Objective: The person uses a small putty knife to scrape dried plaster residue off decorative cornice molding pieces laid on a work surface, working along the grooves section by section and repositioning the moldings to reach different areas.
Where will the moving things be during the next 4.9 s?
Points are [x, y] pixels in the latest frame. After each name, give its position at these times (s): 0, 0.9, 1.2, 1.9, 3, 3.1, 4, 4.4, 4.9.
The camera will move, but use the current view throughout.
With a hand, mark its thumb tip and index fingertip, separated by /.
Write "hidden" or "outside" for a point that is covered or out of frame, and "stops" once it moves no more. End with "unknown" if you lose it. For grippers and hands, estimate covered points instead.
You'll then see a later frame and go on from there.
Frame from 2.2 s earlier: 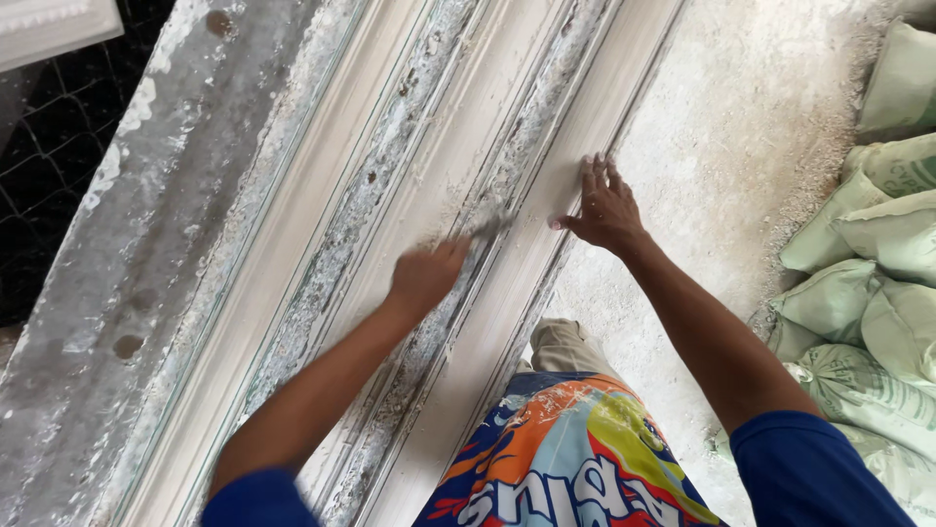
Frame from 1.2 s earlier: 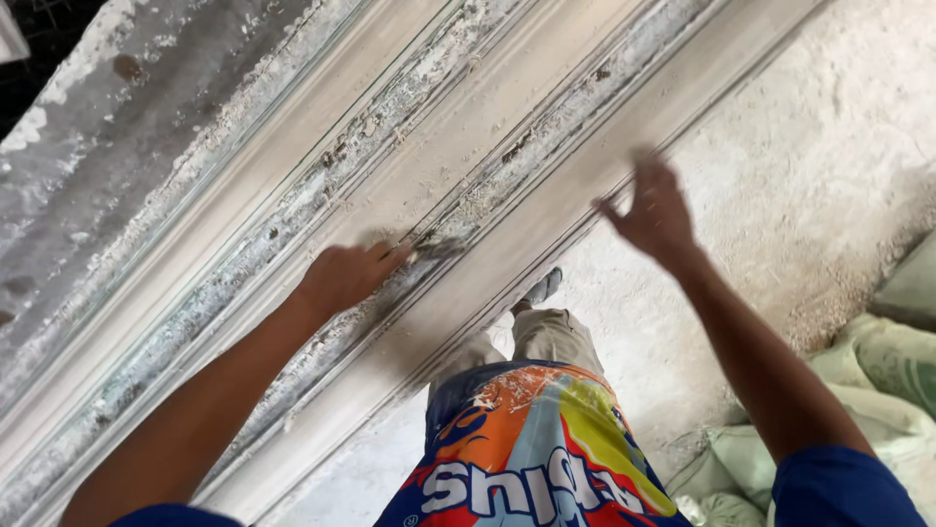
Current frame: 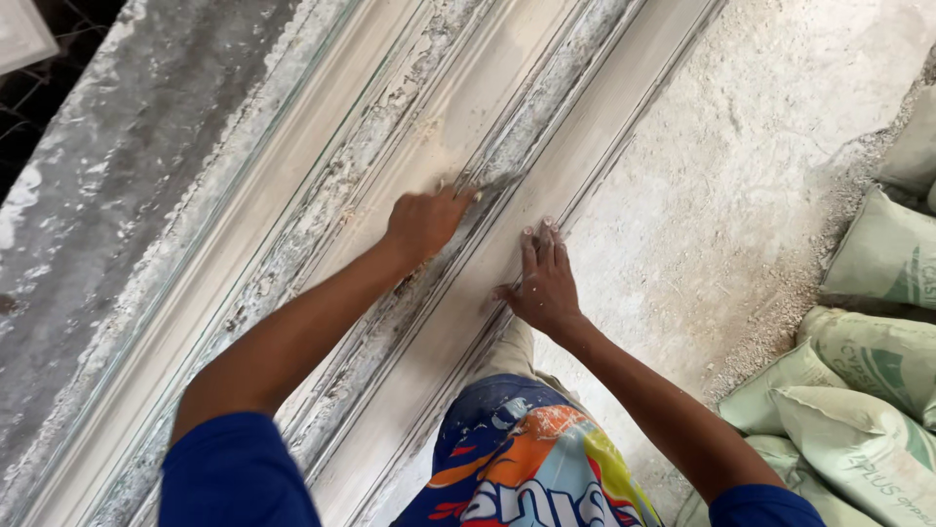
small putty knife: [486, 189] [599, 28] outside outside [681, 1] [680, 10] [655, 91] [708, 13] outside
long plaster cornice molding: [395, 410] [395, 410] [395, 410] [395, 410] [471, 259] [472, 276] [398, 330] stops
left hand: [460, 206]/[472, 189] [573, 38]/[589, 20] outside outside [696, 32]/[666, 21] [694, 41]/[664, 29] [666, 131]/[663, 119] [723, 43]/[712, 29] outside
right hand: [491, 291]/[528, 224] [663, 94]/[671, 56] outside outside outside outside outside outside outside

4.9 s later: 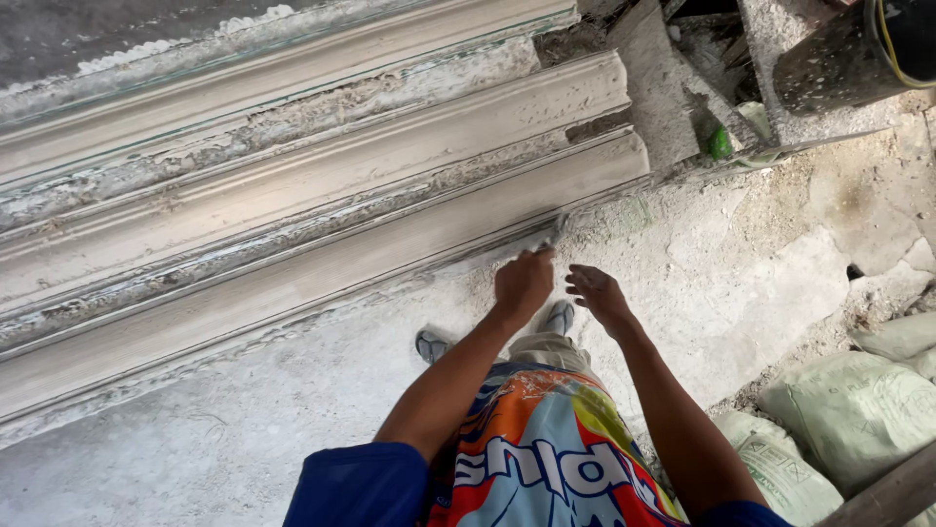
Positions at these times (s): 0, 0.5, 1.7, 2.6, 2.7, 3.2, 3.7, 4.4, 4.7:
small putty knife: [550, 240] [595, 219] [466, 296] [347, 304] [376, 293] [316, 318] [270, 330] [267, 331] [241, 350]
left hand: [553, 259]/[557, 247] [583, 252]/[584, 244] [486, 303]/[457, 297] [400, 294]/[364, 310] [399, 294]/[364, 309] [354, 315]/[320, 328] [318, 329]/[277, 337] [286, 337]/[257, 347] [287, 346]/[251, 362]
right hand: [569, 269]/[563, 261] [620, 203]/[580, 218] [591, 162]/[591, 156] [508, 233]/[484, 189] [508, 232]/[484, 188] [395, 280]/[366, 244] [390, 277]/[361, 243] [315, 283]/[288, 265] [314, 289]/[288, 273]

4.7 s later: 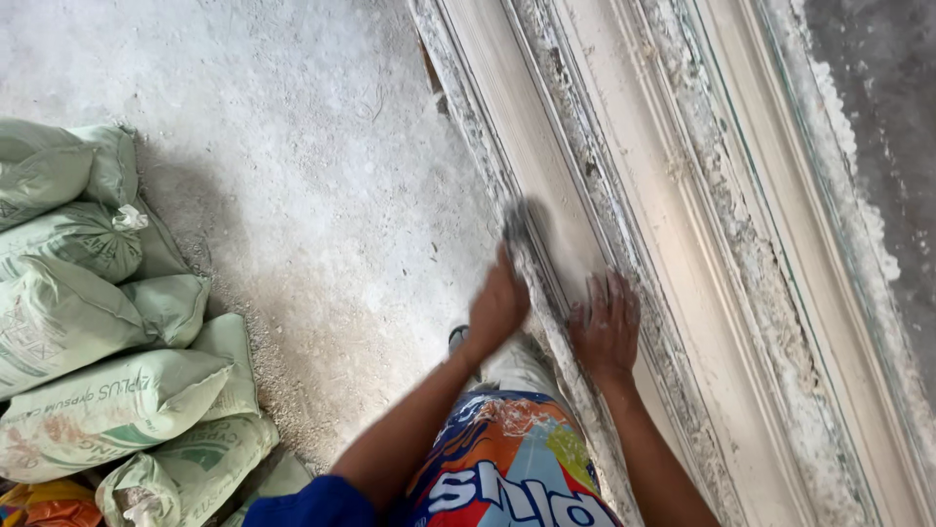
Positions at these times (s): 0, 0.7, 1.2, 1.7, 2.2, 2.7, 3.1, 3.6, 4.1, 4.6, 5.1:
small putty knife: [512, 231] [470, 143] [453, 76] [456, 74] [446, 35] outside outside outside outside outside outside
left hand: [518, 278]/[499, 242] [474, 196]/[458, 163] [452, 126]/[439, 91] [457, 114]/[440, 72] [453, 74]/[431, 28] outside outside outside outside outside outside
right hand: [579, 305]/[594, 275] [532, 209]/[541, 175] [537, 215]/[547, 180] [496, 57]/[505, 28] [500, 61]/[507, 33] [498, 64]/[505, 38] outside outside outside outside outside

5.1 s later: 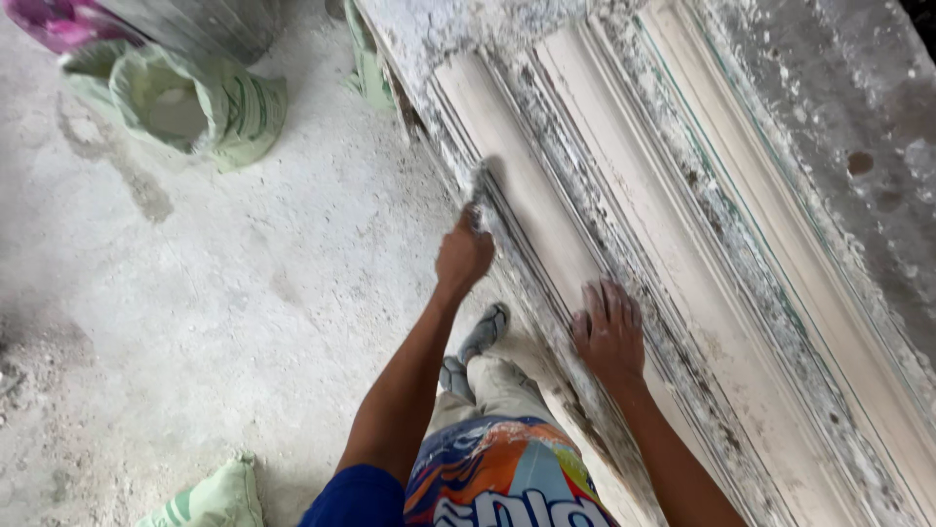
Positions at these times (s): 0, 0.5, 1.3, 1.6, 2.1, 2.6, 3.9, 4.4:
small putty knife: [477, 190] [424, 93] [548, 192] [617, 180] [665, 183] [630, 109] [660, 194] [733, 322]
left hand: [477, 226]/[460, 192] [429, 140]/[416, 113] [545, 211]/[539, 211] [584, 167]/[604, 134] [643, 183]/[646, 170] [633, 100]/[627, 55] [649, 177]/[662, 174] [728, 300]/[733, 298]
right hand: [580, 314]/[589, 286] [579, 319]/[589, 290] [526, 246]/[569, 200] [599, 219]/[631, 183] [673, 205]/[672, 176] [628, 127]/[648, 120] [674, 401]/[710, 415] [654, 399]/[696, 407]

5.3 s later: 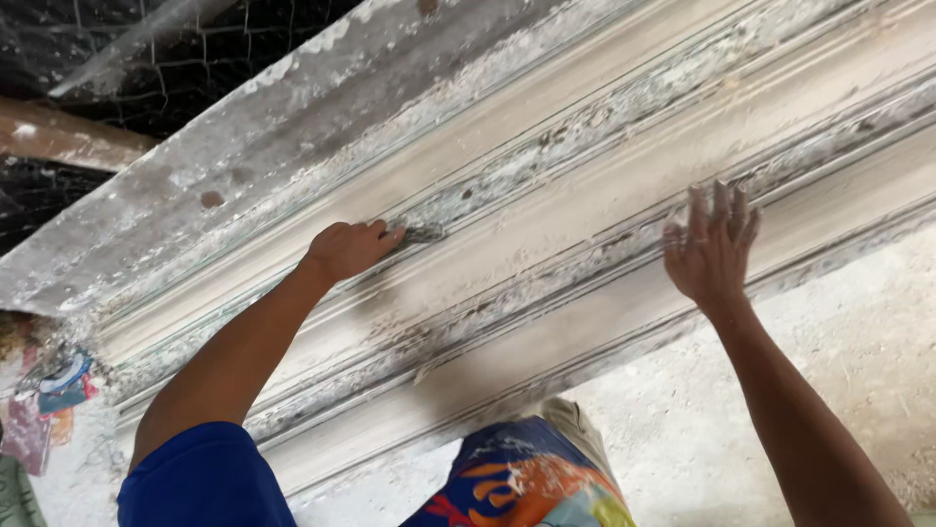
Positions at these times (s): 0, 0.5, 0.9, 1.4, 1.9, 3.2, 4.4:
small putty knife: [412, 234] [667, 101] [787, 38] [794, 37] outside outside outside
left hand: [381, 242]/[406, 227] [651, 104]/[640, 106] [755, 49]/[749, 48] [765, 41]/[772, 31] outside outside outside
right hand: [667, 223]/[692, 185] [662, 235]/[677, 197] [805, 185]/[801, 160] outside outside outside outside

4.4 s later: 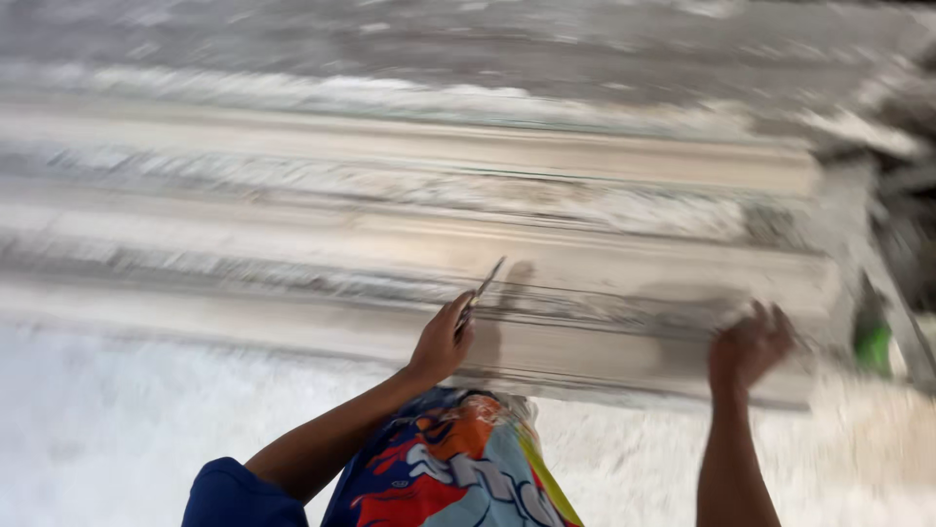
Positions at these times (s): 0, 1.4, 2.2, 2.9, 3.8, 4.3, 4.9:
small putty knife: [478, 293] outside outside outside outside outside outside
left hand: [474, 322]/[471, 289] outside outside outside outside outside outside
right hand: [744, 314]/[752, 299] outside [23, 207]/[11, 182] [3, 207]/[6, 185] [26, 216]/[22, 197] [83, 294]/[112, 273] [36, 307]/[81, 276]

